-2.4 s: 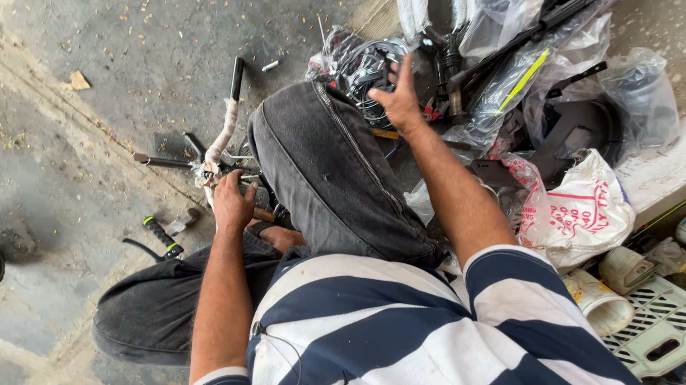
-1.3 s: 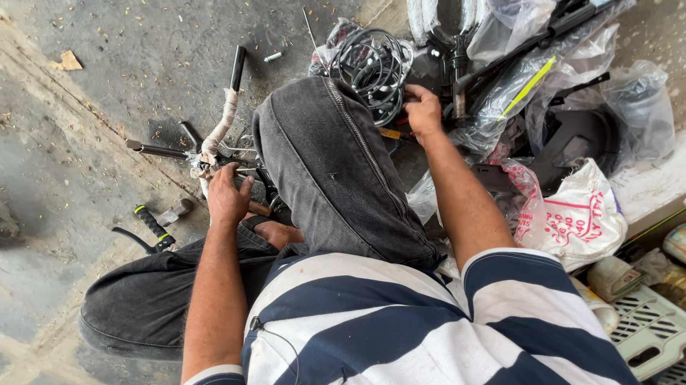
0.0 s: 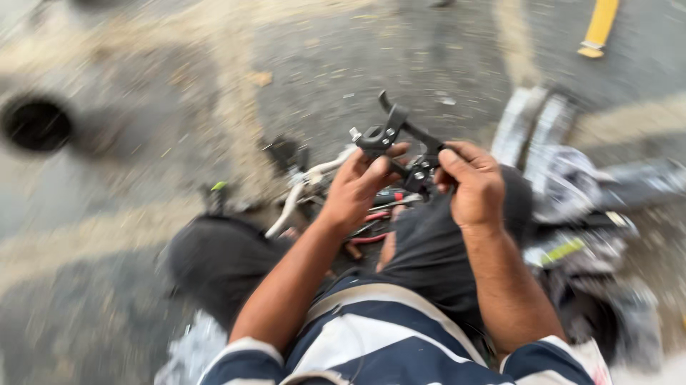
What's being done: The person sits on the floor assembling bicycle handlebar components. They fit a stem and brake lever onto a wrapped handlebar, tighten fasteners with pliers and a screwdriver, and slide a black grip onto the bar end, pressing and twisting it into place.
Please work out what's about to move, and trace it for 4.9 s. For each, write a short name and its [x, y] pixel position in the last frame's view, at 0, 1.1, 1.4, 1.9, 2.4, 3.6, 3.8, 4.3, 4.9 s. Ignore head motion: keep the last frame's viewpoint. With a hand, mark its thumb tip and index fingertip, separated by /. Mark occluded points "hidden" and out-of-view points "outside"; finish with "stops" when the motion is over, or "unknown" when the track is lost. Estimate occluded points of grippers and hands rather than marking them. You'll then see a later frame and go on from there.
black brake lever with silver adjuster: [377, 137] [322, 146] [321, 159] [329, 174] [335, 185] [303, 154] [315, 161] [304, 152] [316, 162]
red-handled pliers: [368, 227] [368, 227] [368, 227] [368, 227] [368, 227] [347, 240] [358, 238] [357, 236] [396, 211]
left hand: [380, 160]/[387, 148] [316, 152]/[319, 140] [331, 170]/[330, 151] [336, 185]/[333, 167] [341, 197]/[343, 176] [314, 155]/[312, 138] [320, 158]/[318, 146] [316, 155]/[311, 134] [320, 154]/[320, 142]
right hand: [451, 153]/[441, 146] [346, 158]/[346, 150] [336, 152]/[335, 143] [340, 178]/[338, 159] [346, 178]/[349, 177] [344, 229]/[344, 223] [346, 210]/[349, 202] [346, 239]/[353, 234] [386, 231]/[375, 214]

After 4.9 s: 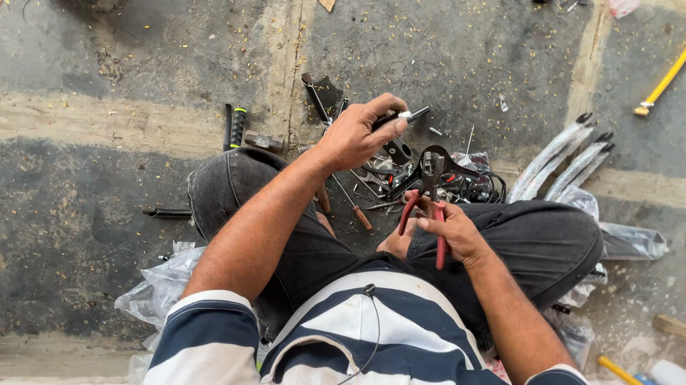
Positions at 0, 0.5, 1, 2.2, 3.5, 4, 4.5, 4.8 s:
black brake lever with silver adjuster: [392, 130] [385, 129] [399, 151] [395, 161] [379, 160] [382, 153] [392, 152] [391, 152]
red-handled pliers: [428, 203] [405, 224] [468, 167] [431, 187] [417, 207] [421, 203] [445, 201] [471, 204]
left hand: [404, 125]/[404, 110] [396, 134]/[395, 119] [409, 152]/[408, 150] [400, 145]/[408, 150] [401, 184]/[388, 145] [405, 180]/[394, 136] [410, 184]/[405, 133] [412, 183]/[407, 133]
right hand: [422, 222]/[410, 201] [398, 223]/[393, 218] [442, 196]/[448, 182] [417, 221]/[419, 210] [418, 240]/[415, 231] [415, 240]/[417, 227] [431, 216]/[435, 202] [437, 207]/[441, 203]

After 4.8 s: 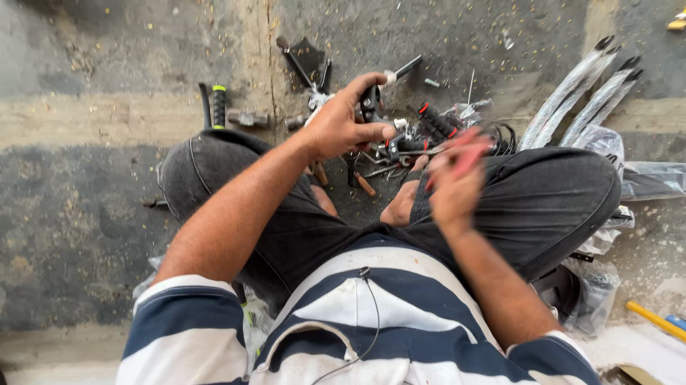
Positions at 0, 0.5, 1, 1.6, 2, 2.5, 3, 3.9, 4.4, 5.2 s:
black brake lever with silver adjuster: [370, 105] [366, 107] [366, 106] [379, 106] [377, 102] [365, 97] [356, 102] [330, 70] [343, 64] [351, 67]
red-handled pliers: [467, 152] [418, 159] [410, 154] [405, 150] [445, 150] [424, 148] [435, 145] [364, 191] [352, 185] [357, 180]
left hand: [395, 136]/[387, 81] [391, 139]/[389, 78] [385, 136]/[376, 62] [381, 121]/[378, 82] [390, 121]/[375, 82] [391, 121]/[377, 75] [368, 98]/[366, 58] [352, 67]/[341, 53] [358, 66]/[365, 53] [351, 62]/[358, 41]
right hand: [430, 160]/[434, 154] [410, 172]/[412, 163] [402, 184]/[407, 161] [395, 185]/[400, 175] [416, 169]/[422, 154] [411, 174]/[415, 161] [423, 177]/[429, 145] [376, 213]/[372, 190] [343, 191]/[345, 185] [349, 162]/[358, 153]

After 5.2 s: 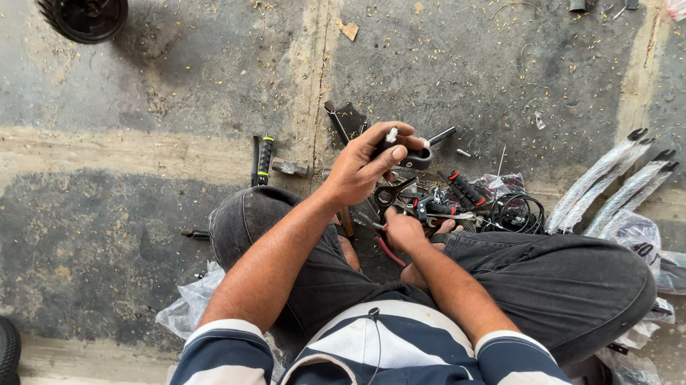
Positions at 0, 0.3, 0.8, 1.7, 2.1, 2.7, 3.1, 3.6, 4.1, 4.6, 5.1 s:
black brake lever with silver adjuster: [401, 152] [404, 147] [409, 166] [409, 181] [409, 182] [411, 182] [407, 188] [406, 186] [390, 169] [390, 173] [393, 178]
red-handled pliers: [386, 241] [387, 220] [447, 217] [432, 217] [436, 218] [437, 216] [451, 220] [383, 251] [388, 267] stops
long wooden-handled screwdriver: hidden hidden hidden hidden hidden hidden hidden hidden [390, 235] [411, 231] [472, 232]
left hand: [402, 148]/[410, 130] [409, 144]/[412, 136] [422, 174]/[421, 159] [426, 198]/[420, 183] [430, 194]/[411, 183] [431, 196]/[417, 182] [421, 202]/[422, 193] [419, 190]/[420, 181] [418, 180]/[409, 174] [426, 182]/[387, 178] [425, 181]/[392, 181]
right hand: [380, 223]/[389, 215] [380, 225]/[390, 240] [440, 241]/[438, 198] [434, 234]/[439, 207] [438, 222]/[446, 195] [430, 231]/[439, 194] [436, 238]/[435, 216] [379, 266]/[390, 254] [387, 248]/[384, 242] [419, 241]/[423, 229] [510, 259]/[512, 235]

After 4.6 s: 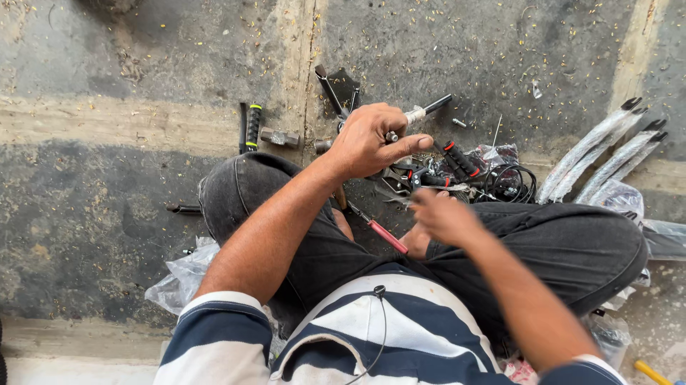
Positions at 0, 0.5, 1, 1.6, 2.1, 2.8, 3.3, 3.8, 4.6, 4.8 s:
black brake lever with silver adjuster: [390, 137] [392, 143] [394, 157] [396, 159] [399, 161] [405, 189] [402, 198] [382, 255] [376, 251] [378, 250]
long wooden-handled screwdriver: [407, 200] [474, 214] [461, 216] [479, 234] [494, 227] [547, 229] [547, 236] [465, 272] [470, 267] [496, 266]
left hand: [428, 146]/[386, 143] [425, 145]/[391, 146] [424, 149]/[391, 154] [424, 166]/[392, 169] [428, 163]/[393, 161] [417, 172]/[422, 163] [421, 185]/[427, 170] [387, 264]/[392, 253] [382, 257]/[383, 246] [382, 256]/[386, 244]
right hand: [414, 209]/[418, 198] [510, 224]/[513, 199] [510, 226]/[488, 213] [497, 244]/[484, 219] [496, 241]/[494, 216] [547, 240]/[552, 217] [532, 244]/[535, 222] [521, 307]/[479, 275] [495, 292]/[471, 271] [483, 300]/[469, 276]

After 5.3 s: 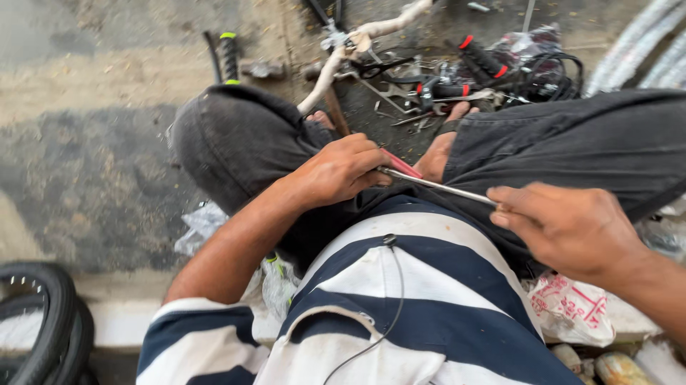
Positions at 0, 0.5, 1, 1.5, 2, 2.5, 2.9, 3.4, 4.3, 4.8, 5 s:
black brake lever with silver adjuster: [378, 171] [379, 173] [382, 170] [381, 168] [342, 153] [335, 142] [340, 154] [347, 162] [379, 180] [394, 140] [400, 132]
long wooden-handled screwdriver: [456, 191] [464, 197] [465, 193] [467, 191] [441, 121] [395, 119] [388, 95] stops
left hand: [384, 183]/[387, 164] [385, 187]/[388, 165] [386, 185]/[391, 164] [388, 182]/[393, 163] [344, 112]/[378, 120] [326, 96]/[373, 108] [334, 137]/[367, 129] [340, 148]/[362, 140] [379, 150]/[380, 141] [393, 98]/[406, 98] [398, 88]/[421, 90]
right hand: [498, 217]/[494, 192] [499, 219]/[495, 202] [500, 213]/[497, 199] [499, 204]/[501, 190] [472, 142]/[474, 121] [407, 136]/[396, 119] [398, 142]/[393, 120] [401, 134]/[400, 109] [549, 154]/[551, 153] [547, 108]/[544, 118] [533, 84]/[534, 91]

